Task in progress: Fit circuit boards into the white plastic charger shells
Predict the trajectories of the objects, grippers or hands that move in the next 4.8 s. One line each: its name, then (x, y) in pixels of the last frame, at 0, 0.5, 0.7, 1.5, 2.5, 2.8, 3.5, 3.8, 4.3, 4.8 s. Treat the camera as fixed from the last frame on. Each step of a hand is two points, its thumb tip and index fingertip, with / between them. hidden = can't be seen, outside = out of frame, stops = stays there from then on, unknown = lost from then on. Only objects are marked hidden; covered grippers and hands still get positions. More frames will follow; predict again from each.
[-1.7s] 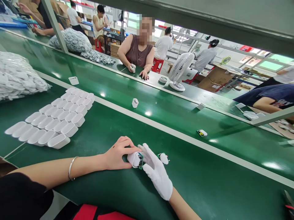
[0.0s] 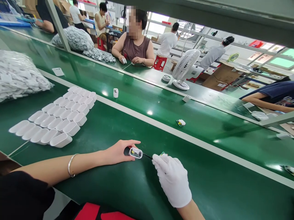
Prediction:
white plastic charger shell: (136, 153) (136, 156) (136, 156) (139, 158) (140, 161) (140, 162) (147, 138) (133, 120) (111, 90) (111, 90)
green circuit board with white top: (136, 153) (136, 156) (136, 156) (139, 158) (140, 161) (140, 162) (126, 125) (120, 111) (111, 89) (111, 89)
black tweezers: (148, 156) (148, 160) (149, 159) (148, 159) (147, 158) (151, 152) (151, 168) stops
white plastic charger shell: hidden hidden hidden hidden hidden hidden hidden (98, 107) (112, 117) (121, 132)
green circuit board with white top: (181, 123) (181, 123) (181, 123) (181, 123) (181, 123) (181, 123) (181, 123) (181, 123) (156, 124) (130, 125)
left hand: (133, 158)/(141, 143) (135, 164)/(141, 150) (135, 164)/(139, 156) (136, 163)/(138, 156) (136, 165)/(138, 157) (135, 166)/(139, 158) (99, 113)/(95, 103) (100, 111)/(104, 112) (114, 119)/(112, 106) (128, 139)/(125, 131)
right hand: (160, 159)/(153, 158) (165, 161)/(155, 162) (165, 160)/(157, 164) (167, 160)/(151, 157) (163, 160)/(149, 157) (162, 155)/(157, 157) (148, 137)/(145, 135) (169, 113)/(170, 110) (123, 98)/(126, 98) (135, 126)/(135, 125)

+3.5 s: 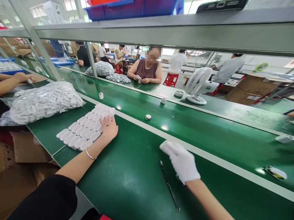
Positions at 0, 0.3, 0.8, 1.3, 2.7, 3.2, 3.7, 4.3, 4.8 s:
white plastic charger shell: (163, 147) (151, 130) (134, 107) stops
green circuit board with white top: (145, 134) (141, 122) (134, 106) stops
black tweezers: (169, 185) (169, 185) (169, 185) (169, 185) (169, 185) (169, 185) (169, 185) (153, 150) (165, 158)
white plastic charger shell: hidden (118, 119) (129, 129) (137, 143) (141, 147) (144, 154) (142, 145) (145, 154) (145, 153)
green circuit board with white top: (148, 117) (148, 117) (148, 127) (148, 138) (147, 147) (146, 152) (142, 144) (145, 154) (145, 154)
left hand: (118, 124)/(115, 116) (119, 122)/(122, 124) (130, 131)/(130, 119) (143, 151)/(141, 143) (140, 148)/(148, 141) (148, 162)/(151, 150) (140, 150)/(145, 137) (145, 159)/(150, 143) (144, 158)/(150, 144)
right hand: (163, 150)/(160, 148) (185, 128)/(187, 125) (139, 112)/(141, 112) (151, 138)/(150, 138) (146, 152)/(144, 144) (144, 152)/(142, 149) (168, 169)/(169, 172) (160, 156)/(151, 152) (157, 154)/(149, 151)

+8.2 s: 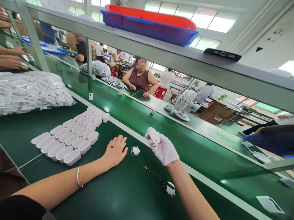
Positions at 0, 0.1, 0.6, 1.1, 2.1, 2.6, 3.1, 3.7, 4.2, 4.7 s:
black tweezers: (158, 177) (158, 177) (158, 177) (158, 177) (158, 177) (158, 177) (158, 177) (158, 177) (158, 175) (146, 159)
white plastic charger shell: hidden hidden (125, 144) (128, 147) (130, 153) (130, 152) (130, 154) (134, 159) (129, 159) (131, 159)
green circuit board with white top: (136, 150) (136, 150) (136, 150) (137, 151) (134, 154) (134, 153) (135, 155) (136, 157) (129, 157) (131, 157)
white charger shell with board inside: (153, 136) (155, 140) (171, 147) (156, 135) stops
left hand: (124, 146)/(126, 139) (124, 146)/(127, 139) (126, 147)/(125, 131) (128, 150)/(131, 139) (126, 152)/(138, 143) (125, 153)/(138, 143) (125, 155)/(138, 144) (133, 163)/(141, 151) (132, 161)/(138, 144) (136, 160)/(139, 150)
right hand: (153, 131)/(149, 129) (154, 134)/(149, 131) (171, 145)/(168, 141) (134, 152)/(138, 145) (136, 158)/(132, 150) (137, 159)/(135, 150) unknown

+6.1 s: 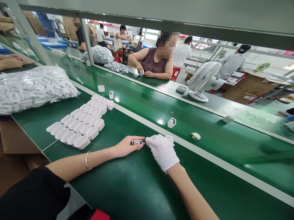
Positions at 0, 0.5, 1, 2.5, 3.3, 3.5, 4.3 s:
black tweezers: (147, 141) (149, 141) hidden hidden (157, 146) stops
white plastic charger shell: (137, 144) (138, 143) (138, 146) (144, 141) (171, 119) stops
green circuit board with white top: (137, 142) (138, 143) hidden (144, 140) (173, 118) stops
white plastic charger shell: hidden hidden hidden hidden (109, 124) (113, 127) (131, 137)
green circuit board with white top: (195, 136) (195, 136) (195, 136) (195, 136) (145, 112) (145, 121) (142, 163)
left hand: (143, 145)/(146, 138) (143, 145)/(145, 137) (144, 154)/(142, 145) (145, 143)/(144, 140) (113, 129)/(127, 115) (122, 130)/(131, 119) (127, 142)/(134, 135)
right hand: (152, 141)/(149, 145) (154, 140)/(151, 144) (144, 148)/(142, 142) (140, 145)/(138, 136) (144, 117)/(147, 109) (142, 112)/(142, 110) (142, 169)/(147, 154)

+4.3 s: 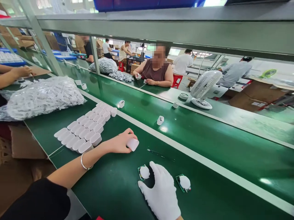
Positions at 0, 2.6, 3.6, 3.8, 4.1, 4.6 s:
black tweezers: (161, 155) (161, 155) (157, 160) (160, 163) (157, 164) (156, 166)
white plastic charger shell: (133, 144) (143, 168) (150, 173) (148, 165) (148, 163) (149, 167)
green circuit board with white top: (144, 172) hidden (150, 173) (148, 164) (148, 162) (149, 166)
left hand: (129, 149)/(136, 142) (139, 171)/(155, 164) (147, 179)/(156, 169) (148, 171)/(152, 165) (147, 168)/(152, 162) (148, 172)/(154, 166)

